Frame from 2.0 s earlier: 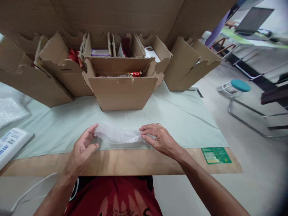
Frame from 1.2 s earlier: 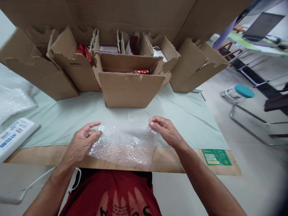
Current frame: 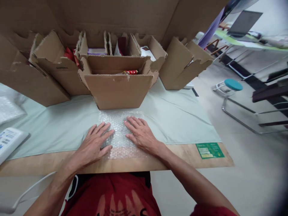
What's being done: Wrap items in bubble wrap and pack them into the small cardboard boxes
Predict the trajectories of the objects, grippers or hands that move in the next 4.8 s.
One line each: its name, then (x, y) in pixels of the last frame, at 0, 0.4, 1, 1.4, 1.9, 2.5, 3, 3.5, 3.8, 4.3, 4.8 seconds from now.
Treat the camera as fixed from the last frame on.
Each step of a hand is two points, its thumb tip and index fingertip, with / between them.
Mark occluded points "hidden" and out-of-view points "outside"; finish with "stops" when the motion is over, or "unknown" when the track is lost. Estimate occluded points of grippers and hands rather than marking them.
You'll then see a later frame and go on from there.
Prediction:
small bubble wrap sheet: (122, 134) (124, 134) (125, 130) (126, 130) (126, 135) (122, 147) (120, 134) (121, 134) (121, 134) (125, 135) (126, 132)
left hand: (109, 143)/(114, 131) (111, 146)/(116, 135) (106, 138)/(105, 126) (105, 129)/(102, 120) (101, 125)/(104, 117) (114, 177)/(123, 157) (114, 149)/(117, 146) (113, 147)/(113, 135) (116, 153)/(120, 148) (113, 145)/(117, 143) (115, 132)/(113, 127)
right hand: (129, 132)/(127, 121) (154, 149)/(144, 145) (150, 132)/(148, 125) (149, 130)/(150, 118) (142, 142)/(139, 131) (131, 164)/(126, 163) (140, 148)/(138, 137) (132, 141)/(128, 129) (132, 141)/(129, 130) (132, 145)/(126, 141) (129, 143)/(125, 138)

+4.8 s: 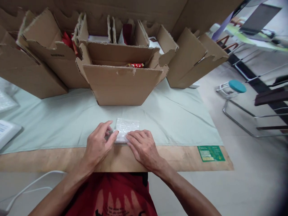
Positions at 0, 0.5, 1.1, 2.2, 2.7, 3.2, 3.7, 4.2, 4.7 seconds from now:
small bubble wrap sheet: (126, 131) (125, 140) (152, 121) (139, 81) (138, 86) (135, 92) (133, 123) (156, 127) hidden
cardboard box with red snack packet: (122, 78) (122, 78) (122, 78) (122, 78) (124, 78) (104, 77) (110, 110) (145, 113) (217, 117)
left hand: (115, 131)/(113, 124) (123, 140)/(123, 136) (108, 90)/(106, 61) (100, 89)/(91, 58) (108, 88)/(101, 75) (81, 110)/(68, 93) (89, 122)/(81, 112) (118, 122)/(108, 106) (129, 133)/(129, 116)
right hand: (130, 142)/(125, 137) (133, 141)/(130, 134) (155, 119)/(154, 120) (152, 72)/(145, 71) (146, 85)/(147, 85) (142, 104)/(145, 99) (147, 146)/(150, 113) (168, 151)/(180, 106) (206, 135)/(258, 128)

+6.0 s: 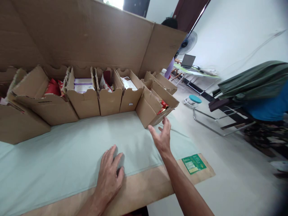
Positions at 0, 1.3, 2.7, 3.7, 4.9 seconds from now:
cardboard box with red snack packet: (155, 105) (143, 89) stops
cardboard box with white carton: (130, 91) (130, 91) (139, 137) (100, 115) (100, 115)
left hand: (117, 165)/(122, 155) (118, 166)/(124, 157) (110, 163)/(102, 145) (94, 176)/(95, 160) (90, 178)/(91, 155)
right hand: (148, 125)/(161, 114) (142, 111)/(141, 104) (157, 152)/(157, 147) (99, 154)/(97, 156) outside

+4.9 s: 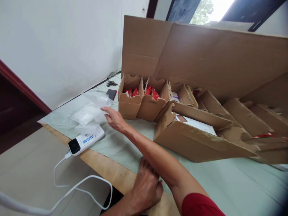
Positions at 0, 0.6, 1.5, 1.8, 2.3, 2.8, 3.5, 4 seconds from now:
long bubble wrap sheet: (89, 115) (150, 123) (158, 162) (172, 170) (183, 181) (184, 186) (193, 202) (177, 195)
left hand: (159, 184)/(165, 165) (138, 157)/(140, 148) (142, 179)/(141, 175) (148, 179)/(146, 173) (149, 165)/(144, 152) (165, 185)/(162, 165) (160, 163)/(156, 146) (162, 183)/(160, 164)
right hand: (106, 115)/(99, 109) (160, 140)/(156, 128) (175, 172)/(169, 156) (204, 197)/(198, 179) outside/(220, 215) (214, 201)/(205, 199) (229, 198)/(223, 189) (192, 195)/(193, 176)

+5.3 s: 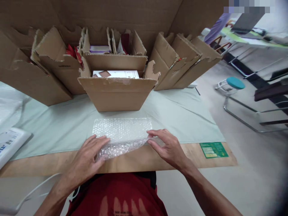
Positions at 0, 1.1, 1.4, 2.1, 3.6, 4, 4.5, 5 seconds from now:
long bubble wrap sheet: (122, 137) (124, 129) (123, 131) (102, 138) (95, 132) (93, 133) (95, 136) (92, 130)
left hand: (104, 152)/(110, 140) (97, 129)/(92, 121) (97, 131)/(94, 135) (102, 151)/(108, 145) (95, 155)/(95, 144) (91, 150)/(93, 145) (90, 152)/(92, 147) (84, 141)/(77, 132)
right hand: (150, 140)/(146, 133) (149, 124)/(151, 115) (146, 122)/(147, 123) (125, 150)/(117, 146) (117, 150)/(108, 147) (107, 139)/(103, 134) (104, 140)/(99, 140) (104, 132)/(98, 131)

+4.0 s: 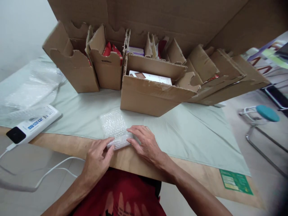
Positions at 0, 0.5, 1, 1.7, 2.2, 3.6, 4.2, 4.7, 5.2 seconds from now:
cardboard box with white carton: (153, 88) (153, 88) (153, 88) (153, 88) (153, 88) (153, 88) (153, 88) (155, 94) (159, 95)
long bubble wrap sheet: (116, 128) (116, 132) (114, 125) (139, 142) (153, 137) (180, 83) (184, 85) (183, 89) (192, 98)
left hand: (112, 144)/(114, 140) (110, 146)/(112, 141) (106, 133)/(101, 123) (131, 145)/(135, 135) (144, 140)/(148, 131) (132, 137)/(136, 134) (127, 115)/(120, 103) (143, 104)/(136, 89) (135, 117)/(125, 97)
right hand: (129, 139)/(125, 133) (125, 139)/(119, 136) (124, 130)/(119, 127) (131, 158)/(131, 125) (165, 139)/(162, 136) (180, 80)/(178, 80) (218, 72)/(204, 79) (175, 107)/(174, 100) (179, 122)/(179, 117)

